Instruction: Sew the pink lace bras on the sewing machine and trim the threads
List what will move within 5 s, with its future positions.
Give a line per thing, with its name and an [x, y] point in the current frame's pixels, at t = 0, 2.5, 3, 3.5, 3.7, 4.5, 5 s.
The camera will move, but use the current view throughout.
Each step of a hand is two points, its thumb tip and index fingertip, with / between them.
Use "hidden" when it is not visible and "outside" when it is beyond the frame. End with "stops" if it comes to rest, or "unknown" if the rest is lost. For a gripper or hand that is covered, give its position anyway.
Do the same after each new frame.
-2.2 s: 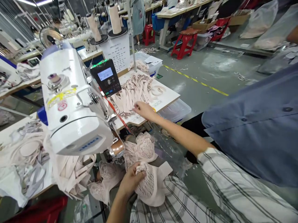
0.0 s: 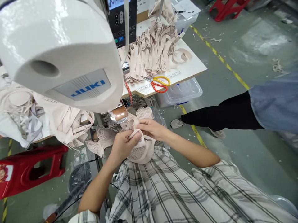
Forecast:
pink lace bra: [141, 149] [126, 129] [127, 129] [128, 127] [132, 124] [129, 124] [128, 124]
left hand: [139, 133]/[132, 143] [116, 116]/[120, 115] [116, 116]/[119, 114] [116, 117]/[119, 115] [115, 120]/[118, 117] [111, 122]/[114, 118] [109, 123]/[108, 117]

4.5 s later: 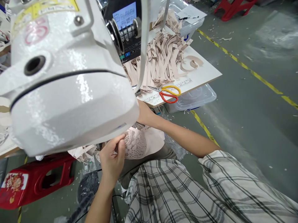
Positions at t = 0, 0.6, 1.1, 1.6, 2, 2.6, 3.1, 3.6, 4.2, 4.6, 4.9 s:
pink lace bra: [141, 142] [140, 142] [144, 141] [147, 139] [148, 139] [148, 138] [144, 139] [139, 142] [136, 142] [147, 151] [158, 156]
pink bra strap: hidden hidden hidden hidden hidden hidden hidden hidden hidden [137, 126] [144, 143]
left hand: [122, 141]/[124, 136] [119, 141]/[118, 134] [138, 145]/[132, 132] [139, 141]/[133, 128] [139, 139]/[133, 127] [138, 140]/[133, 127] [130, 141]/[120, 131] [115, 134]/[122, 135] [109, 135]/[115, 136] [126, 146]/[132, 151] [137, 146]/[146, 143]
right hand: [126, 112]/[122, 111] [124, 113]/[121, 112] [127, 114]/[127, 115] [128, 111]/[127, 111] [129, 110]/[126, 110] [128, 110]/[126, 110] [135, 115]/[135, 114] [135, 128]/[138, 125] [134, 132]/[138, 125] [145, 140]/[140, 134] [152, 150]/[146, 150]

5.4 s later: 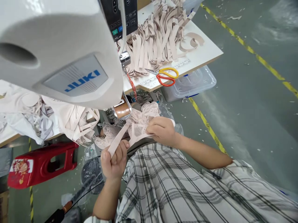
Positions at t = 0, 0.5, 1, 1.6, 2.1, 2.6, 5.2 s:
pink lace bra: [140, 130] [129, 136] [150, 141] [136, 145] [135, 147] [136, 147] [137, 129]
pink bra strap: [119, 138] [119, 137] [157, 126] [130, 126] [125, 126] [126, 127] hidden
left hand: [106, 149]/[113, 165] [105, 127]/[117, 132] [133, 127]/[131, 126] [122, 136]/[126, 129] [120, 137]/[123, 128] [121, 137]/[124, 129] unknown
right hand: [146, 129]/[147, 135] [136, 150]/[140, 152] [163, 136]/[162, 137] [136, 127]/[136, 128] [129, 131]/[128, 131] [129, 130]/[128, 131] [135, 111]/[134, 114]

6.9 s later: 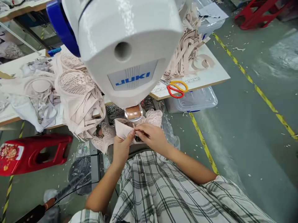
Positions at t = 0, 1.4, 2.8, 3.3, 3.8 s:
pink lace bra: [128, 131] [135, 130] [138, 128] [132, 123] [139, 121]
left hand: [134, 132]/[134, 128] [141, 135]/[142, 134] [139, 131]/[138, 128] [103, 143]/[108, 116] [129, 129]/[131, 117]
right hand: [137, 131]/[134, 131] [147, 134]/[147, 131] [148, 131]/[146, 132] [138, 118]/[139, 120] unknown

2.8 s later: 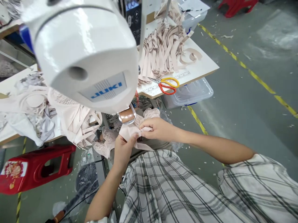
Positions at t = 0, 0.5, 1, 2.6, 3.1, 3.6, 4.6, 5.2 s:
pink lace bra: [133, 131] [124, 129] [134, 124] [131, 123] [137, 125] [137, 121] [134, 120] [152, 138]
left hand: [134, 134]/[133, 132] [97, 152]/[100, 124] [126, 133]/[126, 121] [130, 129]/[127, 117] [130, 125]/[124, 115] [132, 125]/[124, 112] [135, 130]/[116, 115] [142, 142]/[142, 136]
right hand: [143, 134]/[141, 135] [130, 122]/[132, 124] unknown

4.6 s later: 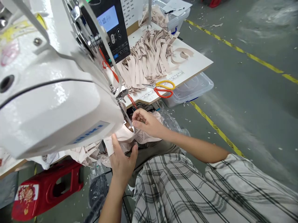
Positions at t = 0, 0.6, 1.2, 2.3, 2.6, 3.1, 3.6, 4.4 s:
pink lace bra: [133, 135] [155, 154] [141, 148] [135, 143] [134, 148] [133, 150] [128, 150] [128, 148]
red and yellow scissors: [162, 89] [162, 89] [162, 89] [163, 99] [155, 155] [147, 156] [140, 161] [149, 113]
left hand: [136, 145]/[114, 133] [144, 160]/[144, 152] [135, 148]/[140, 157] [128, 144]/[131, 150] [128, 145]/[131, 150] [128, 151]/[130, 155] [124, 149]/[127, 155] [121, 149]/[126, 153]
right hand: [132, 124]/[133, 120] [146, 159]/[147, 160] [139, 150]/[136, 143] [167, 102]/[164, 96] [164, 155]/[157, 146] [157, 153]/[149, 148] [151, 160]/[142, 150] [155, 112]/[152, 106]

